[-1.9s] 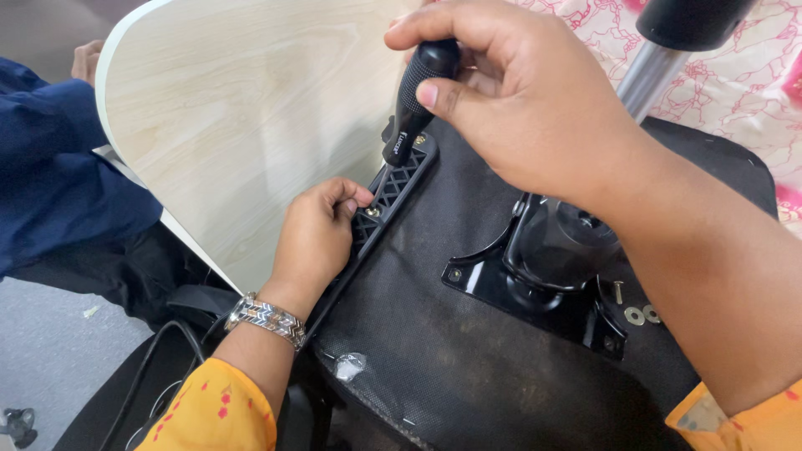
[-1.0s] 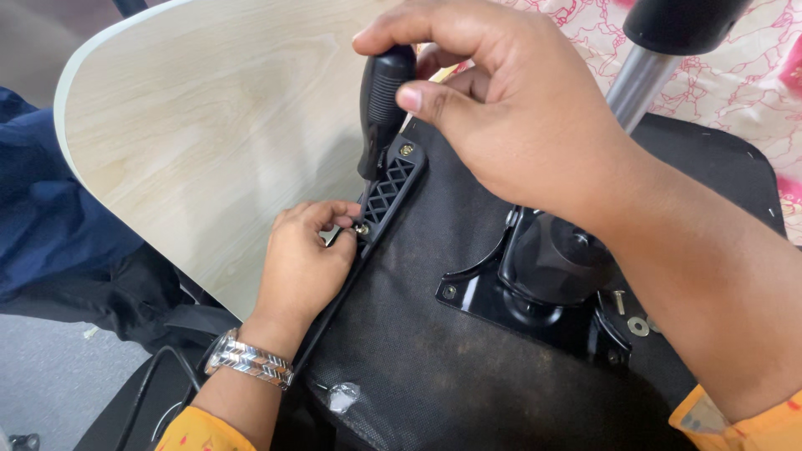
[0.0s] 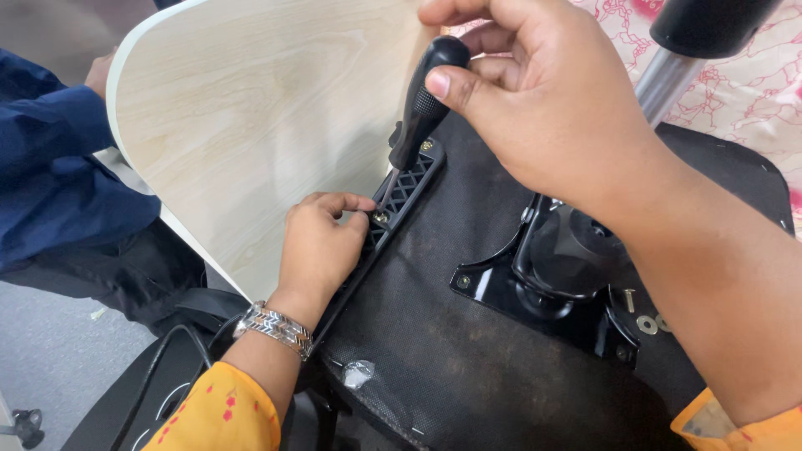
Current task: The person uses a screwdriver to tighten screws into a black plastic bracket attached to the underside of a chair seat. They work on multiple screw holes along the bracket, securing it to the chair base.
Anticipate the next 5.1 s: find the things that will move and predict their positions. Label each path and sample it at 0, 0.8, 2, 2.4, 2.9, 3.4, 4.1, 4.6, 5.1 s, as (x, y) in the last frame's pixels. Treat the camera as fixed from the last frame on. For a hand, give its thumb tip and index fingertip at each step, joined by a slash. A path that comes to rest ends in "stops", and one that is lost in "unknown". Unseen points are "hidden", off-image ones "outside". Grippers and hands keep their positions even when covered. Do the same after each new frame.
black-handled screwdriver: (419, 121) (397, 139) (393, 149) (394, 155) (387, 157) (385, 148) (388, 153) (379, 157) (374, 152)
right hand: (426, 73)/(415, 14) (430, 109)/(389, 59) (424, 137)/(398, 57) (391, 138)/(392, 88) (395, 143)/(387, 82) (404, 135)/(399, 55) (395, 131)/(389, 75) (386, 143)/(372, 88) (386, 143)/(380, 82)

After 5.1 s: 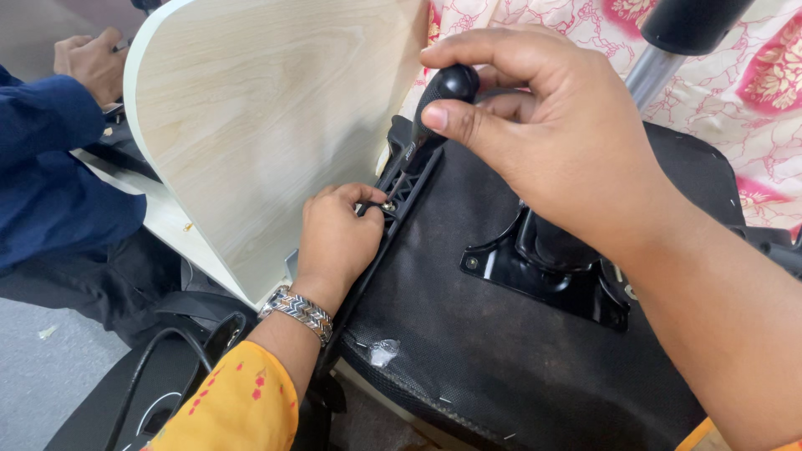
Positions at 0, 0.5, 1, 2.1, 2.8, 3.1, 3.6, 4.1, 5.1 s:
black-handled screwdriver: (427, 129) (439, 120) (439, 126) (442, 123) (455, 126) (450, 125) (446, 125) (438, 140) (460, 142)
right hand: (442, 120)/(436, 64) (464, 112)/(462, 40) (459, 106)/(454, 37) (465, 111)/(464, 52) (488, 115)/(465, 37) (476, 99)/(457, 37) (475, 113)/(457, 30) (438, 111)/(437, 62) (483, 130)/(462, 81)

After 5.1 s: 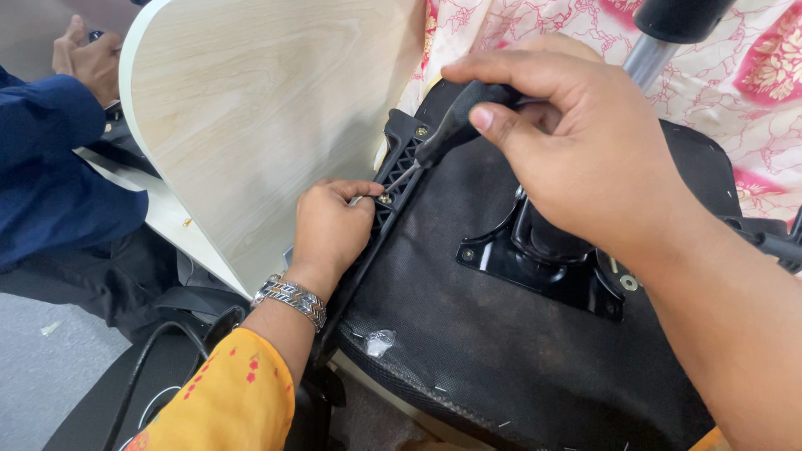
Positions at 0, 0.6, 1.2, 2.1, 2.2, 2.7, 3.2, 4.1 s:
black-handled screwdriver: (450, 130) (452, 131) (431, 127) (435, 129) (436, 127) (435, 133) (440, 135) (433, 132)
right hand: (473, 119)/(451, 70) (480, 133)/(453, 62) (458, 128)/(443, 51) (473, 125)/(449, 55) (466, 121)/(452, 50) (471, 132)/(444, 52) (462, 110)/(460, 66) (451, 128)/(441, 66)

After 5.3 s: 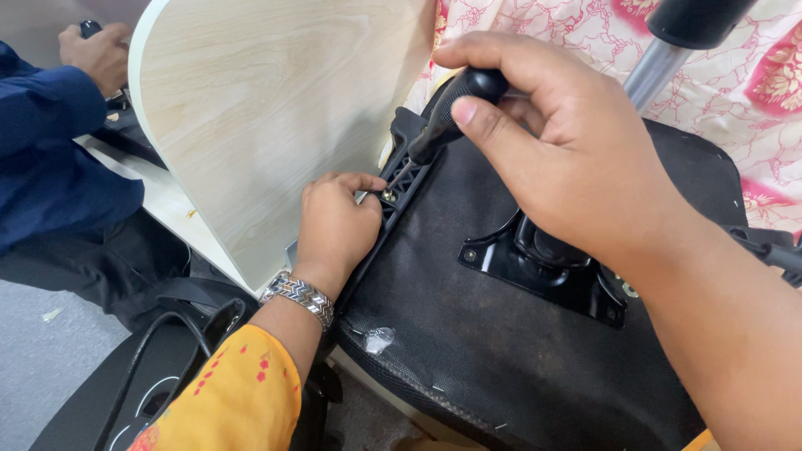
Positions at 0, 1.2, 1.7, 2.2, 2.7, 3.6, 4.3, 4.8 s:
right hand: (460, 113)/(442, 64) (465, 111)/(457, 64) (467, 119)/(460, 54) (454, 127)/(439, 79) (441, 123)/(431, 66) (474, 116)/(445, 55) (478, 127)/(454, 67) (454, 125)/(448, 63)

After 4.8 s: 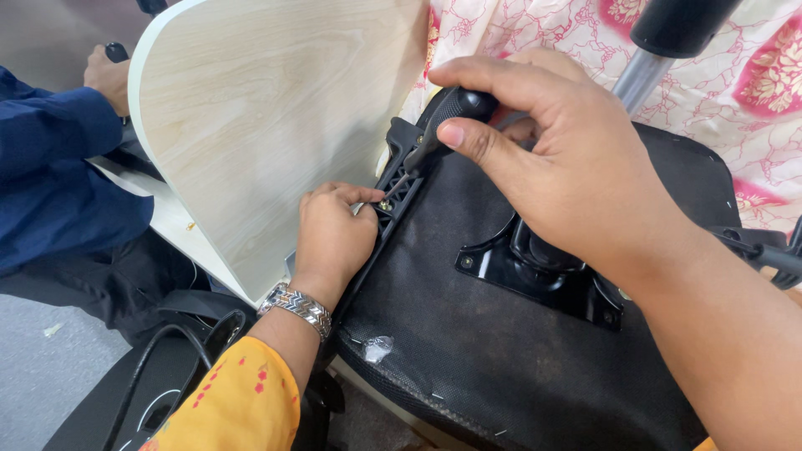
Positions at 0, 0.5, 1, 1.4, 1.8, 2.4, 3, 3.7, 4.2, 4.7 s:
black-handled screwdriver: (432, 140) (454, 135) (454, 142) (443, 145) (445, 135) (454, 131) (440, 129) (442, 130) (433, 124) (434, 118)
right hand: (446, 137)/(440, 79) (488, 130)/(473, 74) (476, 144)/(467, 77) (455, 135)/(450, 89) (459, 140)/(463, 82) (453, 125)/(444, 68) (451, 131)/(450, 67) (452, 111)/(454, 59) (445, 105)/(431, 38) (467, 103)/(445, 37)

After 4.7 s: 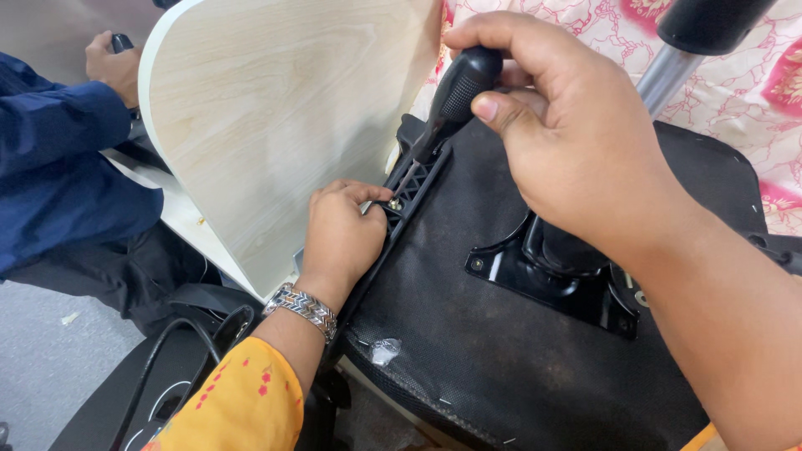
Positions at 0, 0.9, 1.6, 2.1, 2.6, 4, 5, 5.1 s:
black-handled screwdriver: (444, 120) (464, 133) (458, 135) (453, 137) (443, 138) (448, 128) (449, 136) (452, 136)
right hand: (477, 106)/(456, 38) (498, 120)/(482, 73) (488, 125)/(478, 81) (466, 130)/(460, 70) (456, 130)/(456, 60) (464, 102)/(462, 56) (473, 132)/(457, 94) (472, 130)/(453, 94)

